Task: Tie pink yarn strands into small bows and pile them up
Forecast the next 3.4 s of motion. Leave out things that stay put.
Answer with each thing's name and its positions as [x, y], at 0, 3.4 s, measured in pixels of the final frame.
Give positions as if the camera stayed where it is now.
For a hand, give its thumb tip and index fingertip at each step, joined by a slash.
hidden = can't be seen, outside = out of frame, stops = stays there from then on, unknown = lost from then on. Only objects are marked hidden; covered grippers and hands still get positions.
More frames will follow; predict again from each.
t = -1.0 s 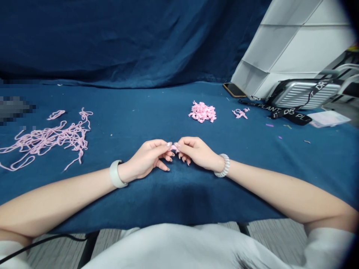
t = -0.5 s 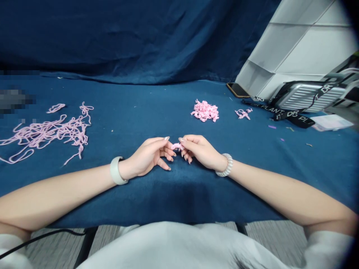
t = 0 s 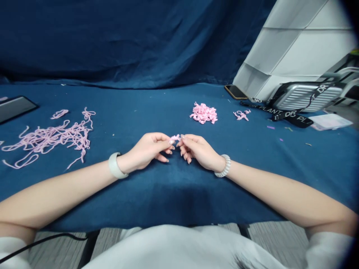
left hand: [175, 142]/[173, 144] [151, 103]/[149, 78]
right hand: [179, 136]/[179, 146] [143, 142]/[144, 107]

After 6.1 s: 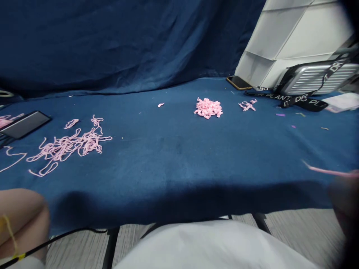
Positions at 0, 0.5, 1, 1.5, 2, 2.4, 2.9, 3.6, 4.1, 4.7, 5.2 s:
pink yarn strand: hidden [194, 154] [183, 135] [189, 147] [187, 139] [182, 120] [177, 117] [194, 133] [192, 144] [194, 150] [184, 159]

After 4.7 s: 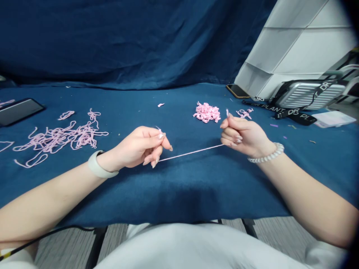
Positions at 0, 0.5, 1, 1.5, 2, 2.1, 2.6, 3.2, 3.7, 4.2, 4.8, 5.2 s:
pink yarn strand: [191, 152] [180, 160] [178, 159] [176, 158] [176, 158] [176, 158] [177, 157] stops
left hand: [170, 139]/[172, 148] [179, 133]/[178, 132] [177, 135]/[178, 134] [179, 136]/[180, 141] [177, 135]/[179, 137] [177, 135]/[179, 135] [177, 135]/[178, 137] [180, 137]/[176, 140] [178, 135]/[177, 138] [179, 135]/[179, 138] [183, 140]/[181, 144] [183, 143]/[182, 146]
right hand: [224, 118]/[222, 126] [193, 134]/[192, 135] [181, 134]/[181, 127] [176, 138]/[175, 129] [179, 131]/[181, 135] [180, 132]/[182, 135] [177, 134]/[176, 135] [175, 134]/[171, 133] [178, 135]/[176, 134] [177, 130]/[177, 136] [177, 134]/[179, 138] [177, 137]/[179, 139]

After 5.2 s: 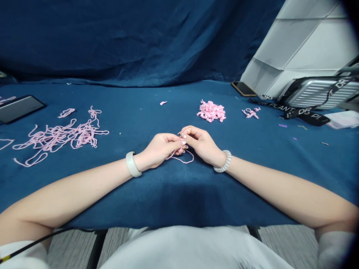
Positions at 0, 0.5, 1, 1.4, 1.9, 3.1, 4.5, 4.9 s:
pink yarn strand: [182, 158] [181, 155] [177, 145] [178, 141] [188, 140] [194, 140] [188, 161] [189, 169]
left hand: [187, 143]/[185, 147] [181, 136]/[179, 138] [173, 120]/[170, 125] [161, 117]/[158, 123] [164, 128]/[159, 132] [174, 136]/[167, 142] [191, 139]/[184, 144] [196, 156]/[190, 163]
right hand: [181, 137]/[183, 139] [186, 130]/[185, 135] [175, 150]/[175, 156] [199, 151]/[202, 167] [219, 138]/[216, 146] [221, 136]/[219, 143] [199, 148]/[204, 152] [202, 160]/[200, 162]

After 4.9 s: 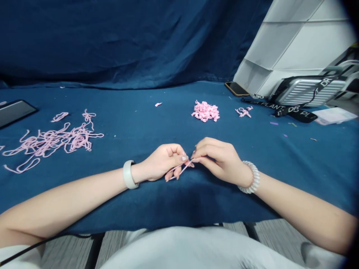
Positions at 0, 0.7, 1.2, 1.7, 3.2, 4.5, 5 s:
pink yarn strand: [183, 169] [184, 172] [187, 171] [187, 168] [185, 164] stops
left hand: [190, 156]/[184, 163] [195, 170]/[185, 171] [195, 169]/[186, 169] [195, 167]/[186, 169] [194, 161]/[185, 167] [191, 160]/[181, 171] [192, 162]/[181, 170]
right hand: [196, 159]/[193, 162] [196, 167]/[193, 169] [194, 163]/[190, 162] [191, 158]/[192, 164] [190, 154]/[194, 161] [185, 162]/[178, 158] [183, 163]/[176, 160]

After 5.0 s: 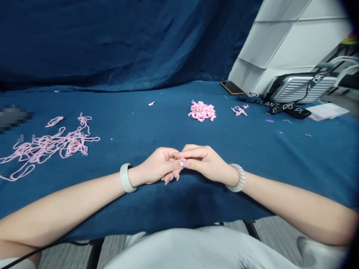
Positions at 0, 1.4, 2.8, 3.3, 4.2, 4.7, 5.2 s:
pink yarn strand: [181, 164] [184, 157] [184, 154] [184, 152] [182, 153] [184, 157] [185, 158]
left hand: [189, 162]/[179, 171] [187, 157]/[186, 167] [187, 157]/[185, 166] [185, 156]/[185, 164] [185, 156]/[185, 164] [188, 162]/[186, 172] [189, 161]/[187, 171]
right hand: [180, 164]/[173, 161] [183, 149]/[184, 156] [184, 147]/[187, 154] [186, 144]/[185, 153] [185, 150]/[179, 149] [183, 165]/[177, 163] [182, 162]/[184, 162]

